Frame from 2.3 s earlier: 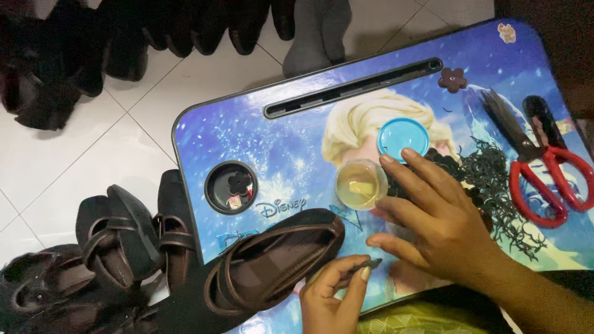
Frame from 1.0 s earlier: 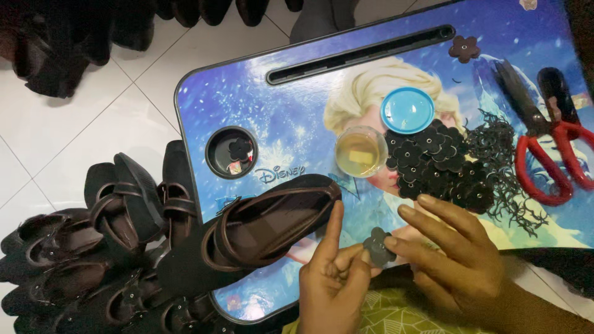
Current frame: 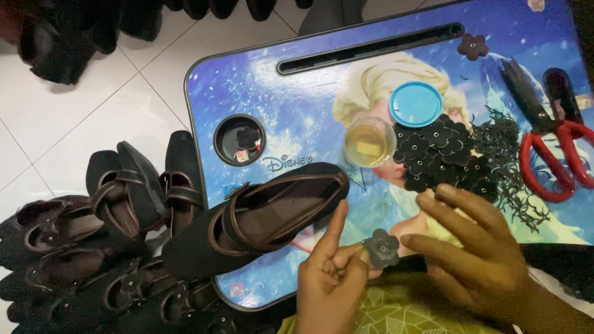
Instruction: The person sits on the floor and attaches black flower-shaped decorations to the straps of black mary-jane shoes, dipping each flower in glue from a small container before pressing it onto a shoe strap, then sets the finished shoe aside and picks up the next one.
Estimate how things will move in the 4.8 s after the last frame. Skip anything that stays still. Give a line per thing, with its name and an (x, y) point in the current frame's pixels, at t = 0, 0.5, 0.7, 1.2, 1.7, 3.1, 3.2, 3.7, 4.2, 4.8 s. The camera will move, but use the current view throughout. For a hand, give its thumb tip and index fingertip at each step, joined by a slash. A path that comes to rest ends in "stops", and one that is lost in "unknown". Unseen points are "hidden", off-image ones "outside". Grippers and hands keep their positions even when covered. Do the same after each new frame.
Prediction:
black mary-jane shoe: (257, 221) (257, 221) (257, 221) (275, 261) (277, 278) (280, 285) (280, 288) (292, 282) (276, 255) (273, 256)
black flower decoration: (381, 248) (353, 286) (320, 269) (287, 280) (300, 292) (285, 315) (276, 324) outside hidden hidden
left hand: (362, 258)/(342, 209) (326, 297)/(322, 250) (261, 287)/(232, 273) (279, 327)/(239, 279) outside/(253, 297) (272, 333)/(254, 325) outside/(254, 330) outside (281, 329)/(254, 293) (285, 313)/(262, 297)
right hand: (433, 259)/(414, 233) (388, 284)/(376, 268) (344, 271)/(335, 219) (301, 276)/(280, 206) (315, 289)/(298, 222) (309, 315)/(297, 237) (308, 329)/(296, 241) (314, 333)/(286, 269) (285, 310)/(261, 250) (289, 305)/(259, 268)

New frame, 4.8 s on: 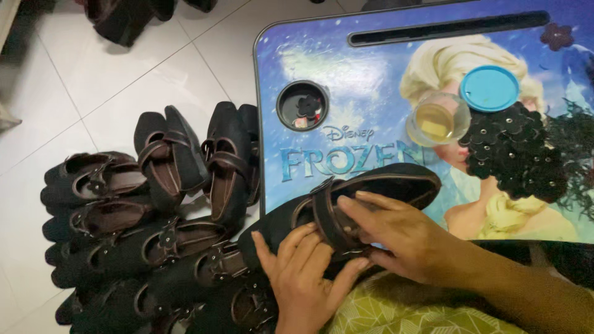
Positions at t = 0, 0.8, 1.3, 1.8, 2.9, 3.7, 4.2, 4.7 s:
black mary-jane shoe: (340, 213) (341, 201) (341, 194) stops
black flower decoration: hidden hidden outside (574, 207) (467, 213) (460, 203) (460, 202) (474, 221)
right hand: (364, 256)/(348, 210) (579, 199)/outside outside (587, 213)/outside (463, 149)/(474, 109) (473, 157)/(486, 126) (523, 194)/(526, 167) (512, 244)/(497, 214)

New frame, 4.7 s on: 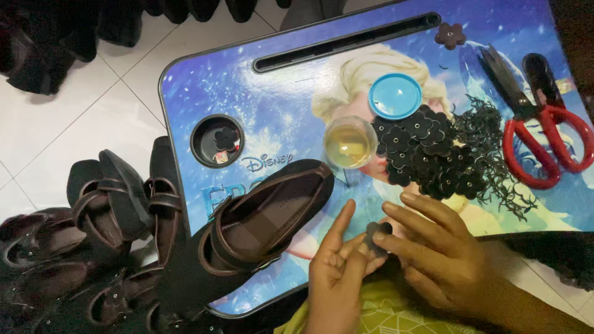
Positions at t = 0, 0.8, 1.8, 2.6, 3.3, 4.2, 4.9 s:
black mary-jane shoe: (245, 238) (245, 238) (245, 238) (232, 235) (230, 234) (239, 232) (241, 231)
black flower decoration: (378, 238) (381, 248) (370, 289) (224, 261) (228, 254) hidden hidden
left hand: (361, 248)/(348, 207) (363, 258)/(343, 212) (346, 297)/(336, 243) (186, 263)/(160, 220) (209, 265)/(158, 214) (233, 265)/(193, 219) unknown
right hand: (407, 261)/(384, 235) (417, 272)/(397, 244) (399, 284)/(389, 267) (223, 268)/(163, 198) (234, 249)/(186, 182) (346, 295)/(322, 208) (448, 212)/(486, 128)

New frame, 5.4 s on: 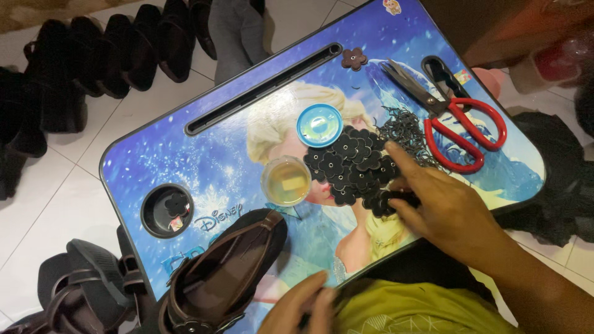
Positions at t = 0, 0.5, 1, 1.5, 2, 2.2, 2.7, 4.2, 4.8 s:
black mary-jane shoe: (215, 278) (215, 278) (215, 278) (215, 278) (215, 278) (215, 278) (215, 278) (215, 278) (233, 267)
black flower decoration: (193, 328) (193, 328) (193, 328) (193, 328) (193, 328) (193, 328) (193, 328) (193, 328) (203, 309)
black flower decoration: (401, 199) (337, 236) (331, 241) (331, 243) (325, 243) (332, 253) (341, 267) (338, 313) (282, 328)
left hand: (323, 289)/(315, 276) (340, 242)/(332, 218) (331, 250)/(326, 226) (330, 251)/(325, 229) (319, 256)/(308, 224) (321, 267)/(311, 232) (325, 277)/(302, 237) (317, 329)/(300, 273) (138, 315)/(115, 287)
right hand: (395, 208)/(396, 141) (356, 238)/(339, 187) (280, 211)/(271, 176) (293, 228)/(306, 193) (349, 254)/(337, 230) (361, 268)/(339, 255) (372, 275)/(347, 262) (361, 300)/(348, 291) (304, 318)/(267, 260)

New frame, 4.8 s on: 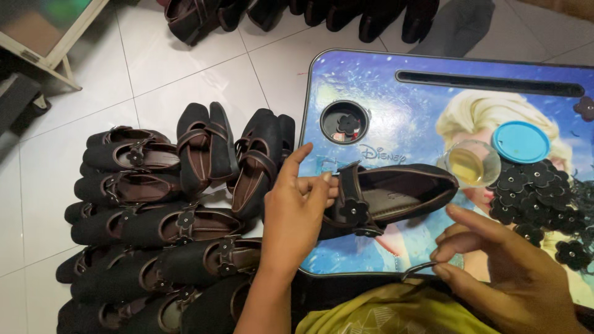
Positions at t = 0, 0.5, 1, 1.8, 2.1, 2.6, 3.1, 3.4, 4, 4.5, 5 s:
black mary-jane shoe: (367, 202) (359, 220) (360, 242) (360, 239) (360, 238) (361, 241) (363, 240) (363, 242) (366, 241) (356, 222) (360, 217)
black flower decoration: (354, 211) (365, 195) (376, 237) (374, 235) (373, 235) (375, 239) (378, 237) (379, 241) (364, 218) (353, 199) (343, 202)
black flower decoration: (420, 269) (389, 256) (376, 281) (375, 275) (375, 274) (375, 273) (379, 269) (376, 272) (365, 253) (356, 236) (347, 236)
left hand: (328, 177)/(310, 148) (351, 231)/(334, 195) (357, 281)/(334, 228) (363, 277)/(332, 222) (364, 275)/(332, 219) (368, 273)/(339, 229) (369, 274)/(343, 223) (380, 278)/(345, 224) (380, 272)/(346, 220) (336, 216)/(319, 181) (338, 233)/(323, 192)
right hand: (443, 276)/(451, 210) (413, 266)/(410, 197) (398, 290)/(395, 225) (391, 285)/(394, 224) (390, 284)/(394, 223) (382, 289)/(392, 217) (381, 294)/(394, 211) (386, 303)/(404, 216) (384, 275)/(375, 253) (386, 218)/(409, 135) (360, 242)/(387, 159)

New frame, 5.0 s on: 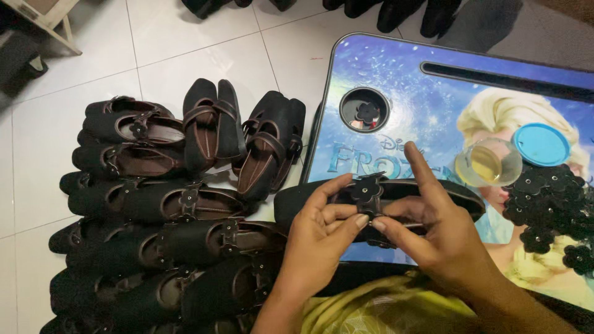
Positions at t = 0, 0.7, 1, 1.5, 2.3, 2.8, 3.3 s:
black mary-jane shoe: (379, 206) (376, 208) (376, 208) (385, 202) (288, 240) outside outside
black flower decoration: (366, 189) (368, 190) (366, 189) (373, 183) (278, 221) outside outside
black flower decoration: (370, 223) (375, 224) hidden hidden (293, 259) outside outside
left hand: (363, 219)/(347, 178) (372, 221)/(351, 178) (375, 222)/(355, 179) (379, 217)/(356, 174) (171, 287)/(167, 254) outside outside
right hand: (383, 230)/(418, 149) (377, 245)/(398, 169) (376, 255)/(405, 172) (392, 245)/(420, 174) (354, 261)/(341, 248) (337, 238)/(331, 204) (351, 226)/(351, 205)

